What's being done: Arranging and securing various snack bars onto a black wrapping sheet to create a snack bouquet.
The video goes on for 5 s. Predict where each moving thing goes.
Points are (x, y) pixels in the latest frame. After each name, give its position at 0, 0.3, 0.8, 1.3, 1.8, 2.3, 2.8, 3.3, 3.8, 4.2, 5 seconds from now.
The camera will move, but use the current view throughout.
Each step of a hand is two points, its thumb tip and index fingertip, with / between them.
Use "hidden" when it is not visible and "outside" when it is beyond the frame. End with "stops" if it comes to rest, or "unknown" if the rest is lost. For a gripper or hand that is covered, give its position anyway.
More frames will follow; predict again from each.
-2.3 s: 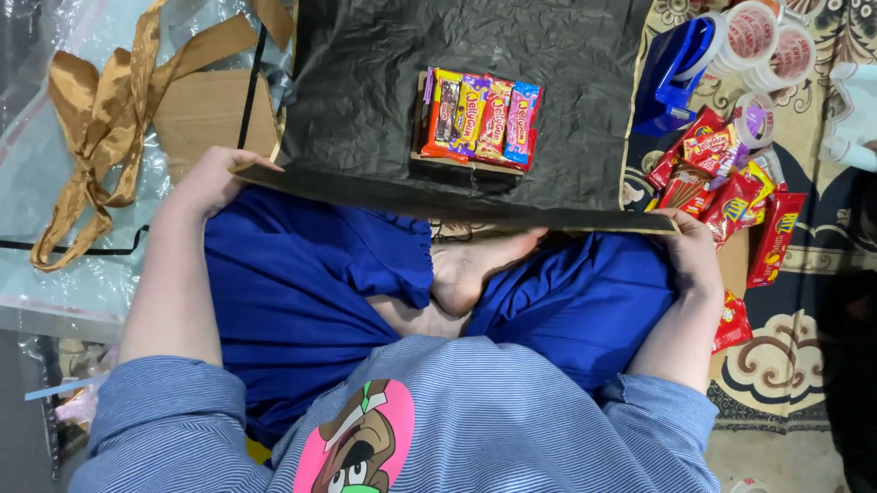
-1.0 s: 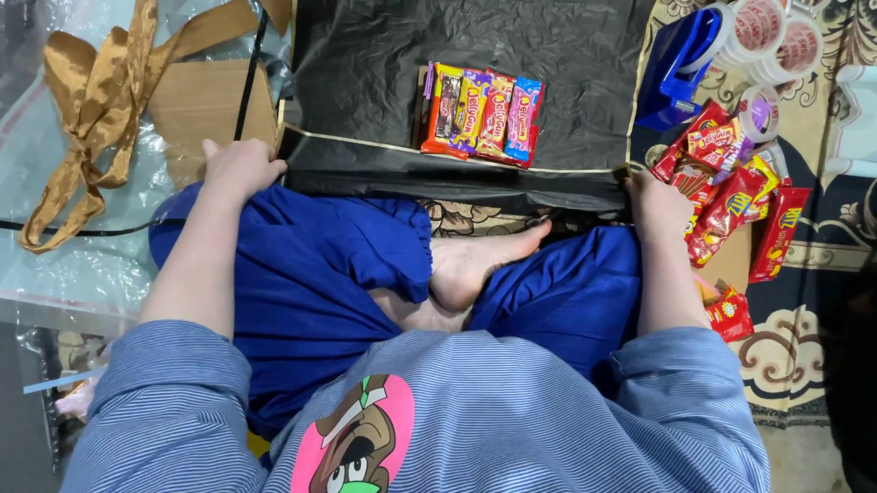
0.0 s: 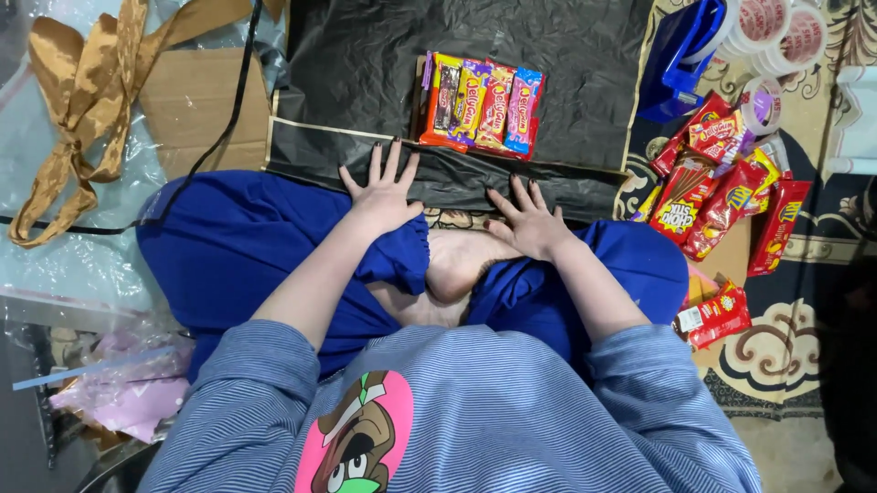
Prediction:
left hand: (417, 202)/(413, 157) (431, 214)/(435, 179) (422, 199)/(413, 161) (423, 204)/(405, 155) (411, 213)/(398, 171) (360, 173)/(366, 169) (345, 161)/(347, 160) (324, 162)/(326, 163) (301, 158)/(301, 161) (289, 133)/(285, 121) (332, 160)/(327, 158)
right hand: (489, 223)/(493, 195) (484, 216)/(485, 187) (489, 211)/(496, 177) (502, 227)/(498, 182) (506, 227)/(511, 191) (541, 203)/(540, 198) (551, 195)/(551, 191) (560, 197)/(565, 198) (561, 191)/(569, 190) (561, 190)/(581, 178) (560, 189)/(568, 185)

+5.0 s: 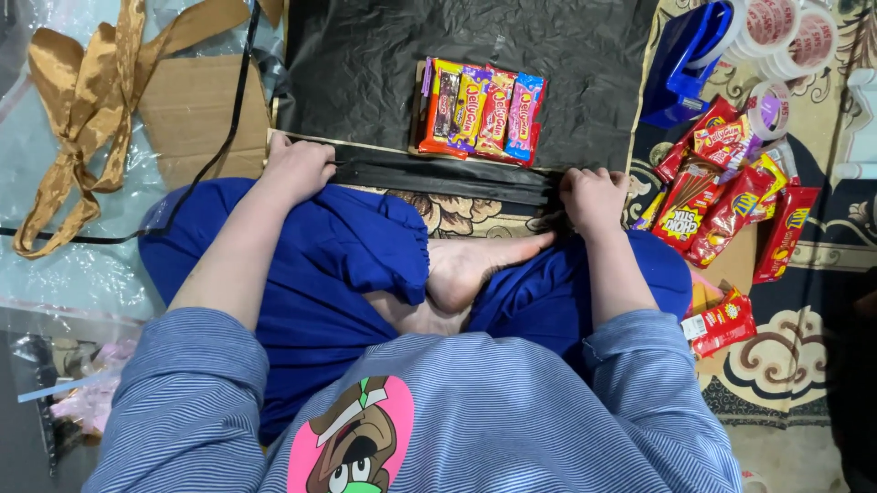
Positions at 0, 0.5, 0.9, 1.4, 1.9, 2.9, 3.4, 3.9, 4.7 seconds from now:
left hand: (334, 167)/(329, 166) (356, 191)/(352, 167) (367, 186)/(359, 165) (366, 160)/(355, 156) (378, 166)/(376, 166) (397, 177)/(388, 173) (395, 170)/(401, 152) (403, 158)/(398, 155) (411, 157)/(406, 159)
right hand: (562, 194)/(570, 190) (541, 214)/(560, 195) (546, 200)/(559, 192) (561, 187)/(563, 183) (552, 195)/(552, 187) (544, 196)/(547, 189) (535, 197)/(540, 185) (543, 185)/(545, 181) (544, 190)/(547, 183)

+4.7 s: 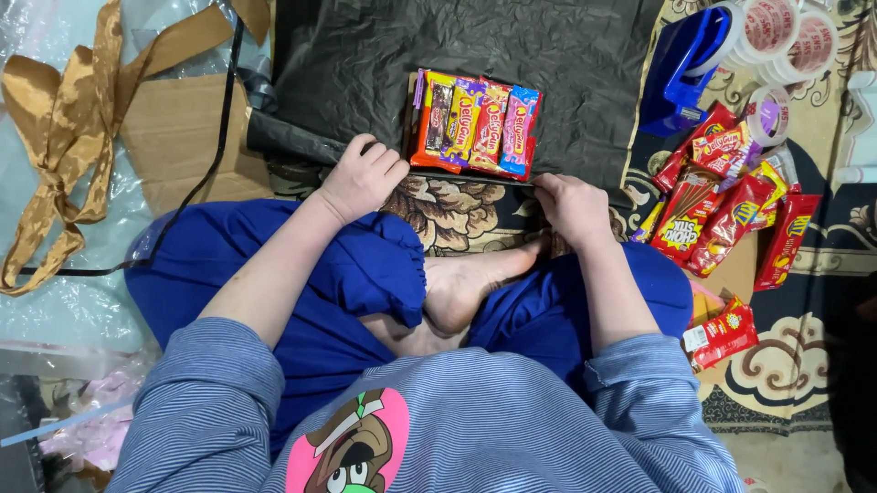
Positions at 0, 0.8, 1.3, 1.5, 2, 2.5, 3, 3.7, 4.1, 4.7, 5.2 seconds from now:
left hand: (404, 163)/(400, 165) (417, 164)/(399, 166) (411, 161)/(412, 155) (413, 160)/(419, 147) (421, 163)/(396, 168) (422, 164)/(407, 162) (461, 165)/(478, 146) (470, 155)/(459, 160) (470, 154)/(461, 158) (473, 156)/(466, 156) (476, 151)/(475, 151)
right hand: (538, 194)/(541, 187) (531, 192)/(536, 185) (535, 183)/(544, 167) (527, 184)/(524, 153) (489, 179)/(495, 181) (494, 170)/(496, 174) (492, 171)/(495, 178) (491, 174)/(489, 156) (484, 174)/(488, 159) (482, 158)/(483, 157) (544, 194)/(555, 172)

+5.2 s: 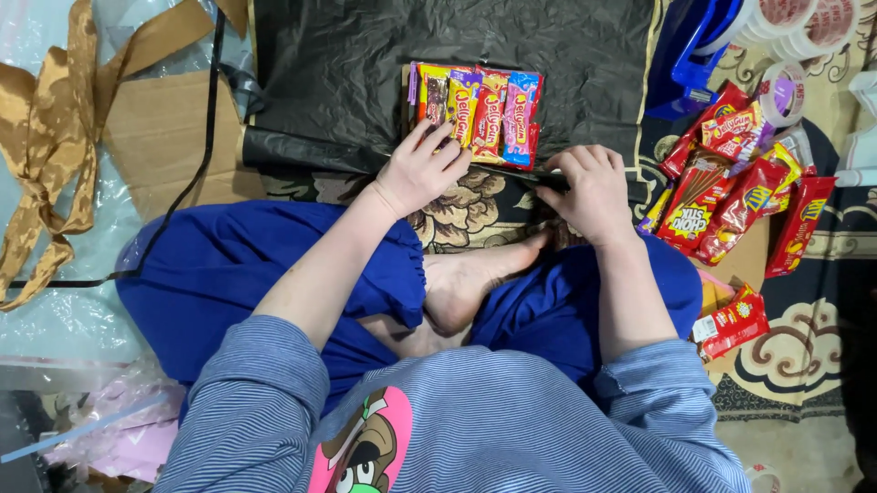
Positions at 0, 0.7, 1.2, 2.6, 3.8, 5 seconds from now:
black wrapping sheet with gold edge: (447, 77) (453, 72) (457, 59) (455, 62) (452, 76) (451, 75)
right hand: (541, 191)/(552, 168) (622, 133)/(617, 128) (713, 97)/(712, 100) (692, 144)/(693, 148) (473, 169)/(473, 170) (465, 182)/(471, 180)

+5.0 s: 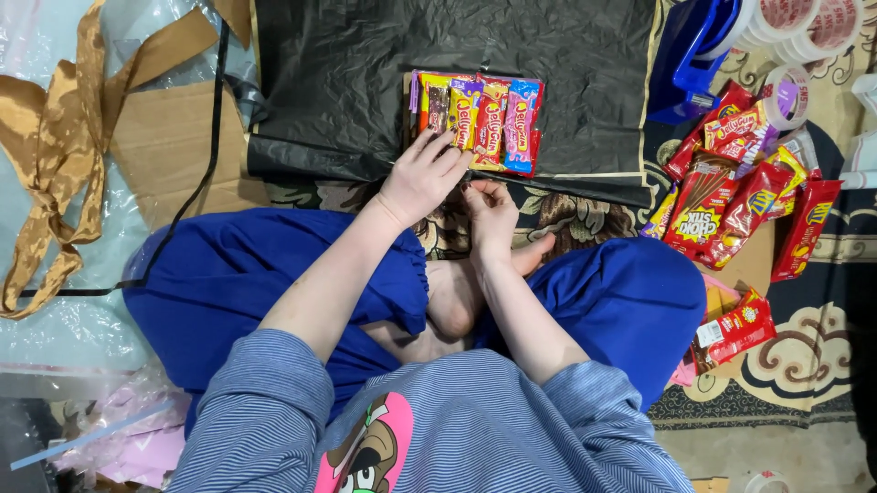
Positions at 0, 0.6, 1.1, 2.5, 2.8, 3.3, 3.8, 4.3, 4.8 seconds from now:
black wrapping sheet with gold edge: (449, 82) (450, 80) (450, 80) (449, 79) (449, 80) (448, 78) (450, 68) (454, 55) (452, 60)
left hand: (468, 155)/(472, 150) (467, 154)/(469, 152) (468, 152)/(471, 150) (468, 164)/(476, 156) (503, 173)/(516, 164) (505, 176)/(510, 169) (509, 170)/(510, 167) stops
right hand: (467, 189)/(472, 187) (470, 191)/(475, 189) (471, 183)/(477, 180) (525, 187)/(540, 179) (522, 187)/(530, 176) (528, 183)/(532, 176) (691, 127)/(692, 113) (708, 99)/(711, 92) (701, 120)/(698, 129)

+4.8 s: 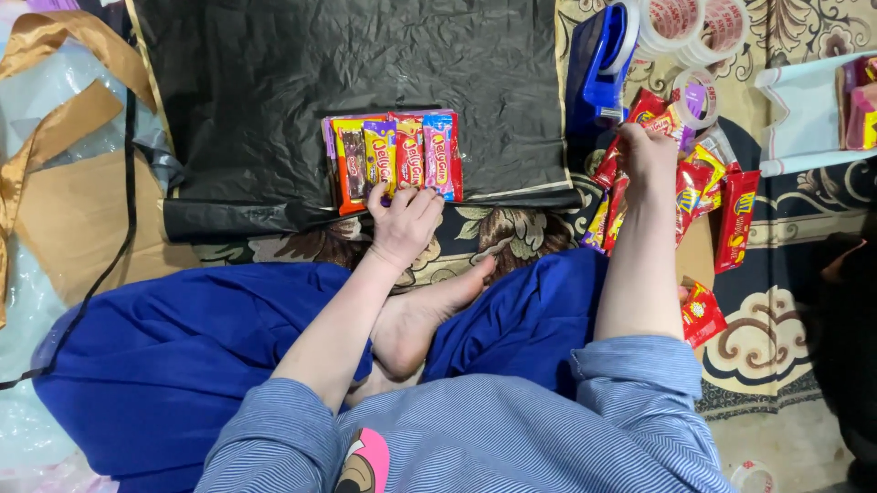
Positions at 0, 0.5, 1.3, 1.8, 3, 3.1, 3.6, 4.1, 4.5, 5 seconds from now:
piece of clear tape: hidden (612, 132) (518, 180) (456, 212) (456, 205) (461, 204) (454, 205) (449, 205) (444, 213) (445, 204)
right hand: (622, 129)/(622, 138) (613, 146)/(619, 142) (618, 153)/(622, 149) (462, 214)/(462, 214) (459, 208)/(459, 212) (469, 205)/(468, 208) (454, 210)/(453, 212) (453, 212)/(452, 213) (447, 216)/(451, 211) (449, 209)/(449, 205)

